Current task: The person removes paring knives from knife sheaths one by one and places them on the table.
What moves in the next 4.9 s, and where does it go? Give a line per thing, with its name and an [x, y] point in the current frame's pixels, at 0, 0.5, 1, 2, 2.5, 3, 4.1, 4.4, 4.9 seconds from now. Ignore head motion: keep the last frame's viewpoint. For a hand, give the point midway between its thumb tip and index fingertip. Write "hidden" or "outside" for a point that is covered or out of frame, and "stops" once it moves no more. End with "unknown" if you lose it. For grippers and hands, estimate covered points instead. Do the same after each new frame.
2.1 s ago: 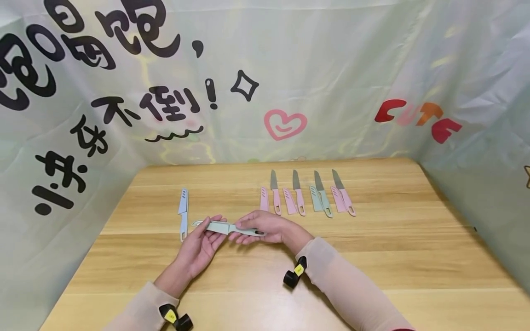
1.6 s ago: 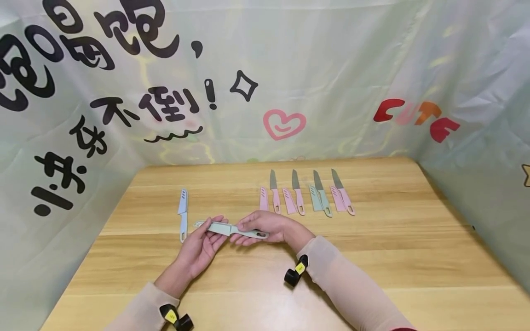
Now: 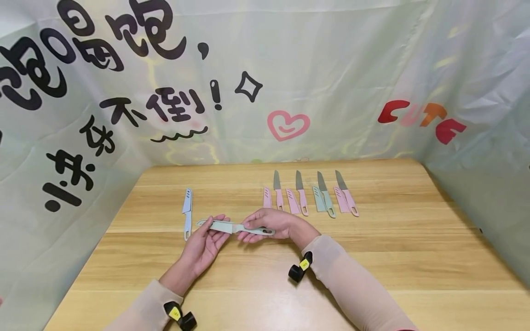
green paring knife: [243, 228] [244, 228] [246, 228] [249, 228] [251, 227] [252, 228] [256, 230] stops
right hand: [245, 230] [247, 231] [248, 230] [252, 230] [254, 230] [255, 231] [260, 234] stops

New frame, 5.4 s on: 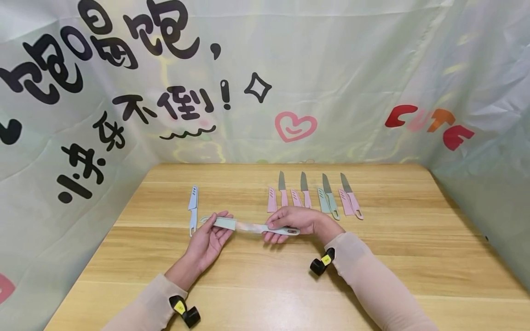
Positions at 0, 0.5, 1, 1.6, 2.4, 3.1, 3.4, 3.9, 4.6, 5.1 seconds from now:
green paring knife: [267, 229] [268, 228] [271, 223] [269, 215] [268, 197] [266, 192] [266, 190] stops
green knife sheath: [221, 222] [217, 219] [216, 216] [219, 215] [219, 207] [224, 200] [226, 198] [233, 196] [237, 193] [240, 193]
left hand: [222, 214] [219, 211] [217, 209] [221, 208] [223, 203] [228, 198] [230, 196] [236, 194] [241, 190] [244, 190]
right hand: [270, 232] [272, 230] [275, 226] [275, 219] [273, 199] [269, 196] [268, 194] [268, 191] stops

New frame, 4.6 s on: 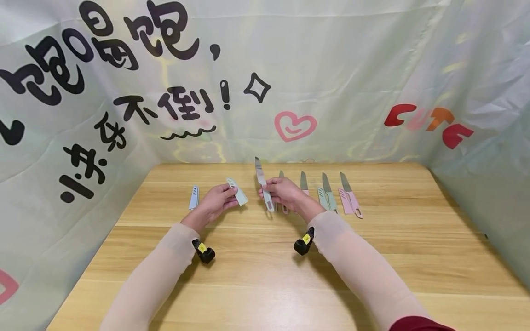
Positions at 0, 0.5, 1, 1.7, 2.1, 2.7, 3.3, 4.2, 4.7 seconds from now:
green knife sheath: [238, 192] [240, 192] [245, 193] [250, 196] stops
left hand: [241, 190] [244, 190] [249, 192] [256, 195] [256, 197] [255, 198] [253, 197] [233, 194] [213, 193]
right hand: [267, 187] [268, 187] [267, 188] [263, 191] [263, 192] [264, 193] [267, 187] [254, 191] [244, 196]

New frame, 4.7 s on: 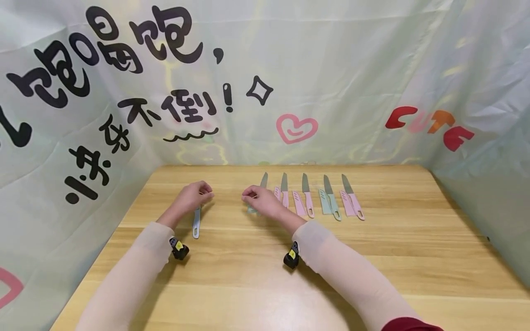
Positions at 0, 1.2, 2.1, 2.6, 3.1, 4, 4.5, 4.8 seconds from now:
blue paring knife: [197, 217] [198, 214] [202, 217] [208, 218] [208, 218] [204, 215] [213, 209] [215, 207]
blue knife sheath: hidden [199, 199] [204, 201] [209, 203] [209, 202] [208, 200] [213, 192] [210, 188]
left hand: [215, 194] [202, 201] [204, 193] [209, 197] [214, 203] [210, 194] [213, 186] [211, 183]
right hand: [246, 197] [229, 205] [228, 206] [222, 206] [218, 211] [216, 217] [217, 214] [217, 213]

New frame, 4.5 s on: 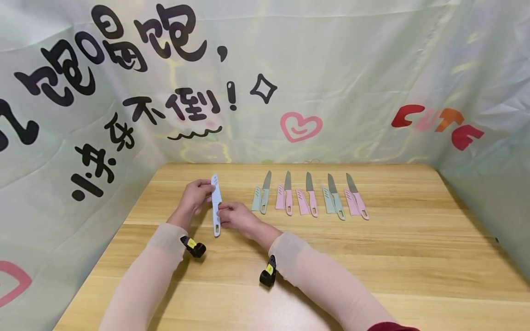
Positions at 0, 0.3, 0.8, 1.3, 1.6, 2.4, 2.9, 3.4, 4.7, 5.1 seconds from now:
blue paring knife: [216, 208] [219, 206] [223, 200] [231, 198] [234, 200] [241, 215] [242, 220] [242, 228] [248, 235] [250, 235]
blue knife sheath: [216, 190] [214, 186] [215, 183] [218, 185] [220, 189] [224, 207] [225, 214] [225, 220] [227, 227] [226, 227]
left hand: [216, 184] [214, 181] [214, 176] [206, 174] [212, 178] [222, 198] [225, 206] [224, 213] [226, 220] [226, 220]
right hand: [220, 212] [221, 211] [227, 206] [236, 203] [240, 203] [245, 217] [247, 221] [246, 230] [251, 240] [254, 240]

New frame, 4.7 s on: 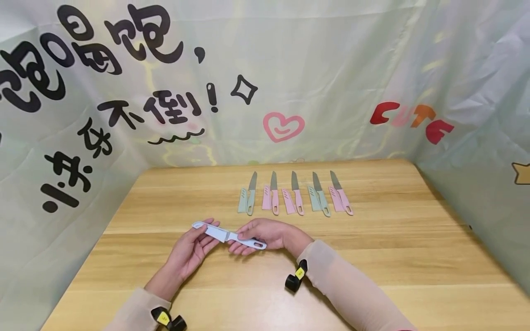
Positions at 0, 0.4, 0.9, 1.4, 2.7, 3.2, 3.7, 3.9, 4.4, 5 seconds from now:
blue paring knife: [234, 237] [236, 237] [238, 237] [240, 235] [244, 234] [246, 234] [247, 233] [248, 233] [251, 231] [255, 228]
blue knife sheath: [212, 231] [212, 231] [210, 229] [209, 229] [207, 228] [206, 228] [206, 227] stops
left hand: [211, 223] [211, 224] [210, 223] [209, 222] [206, 221] [205, 220] [205, 221] [204, 220] stops
right hand: [237, 242] [240, 242] [243, 241] [244, 240] [251, 239] [252, 239] [253, 238] [254, 238] [257, 235] [261, 232]

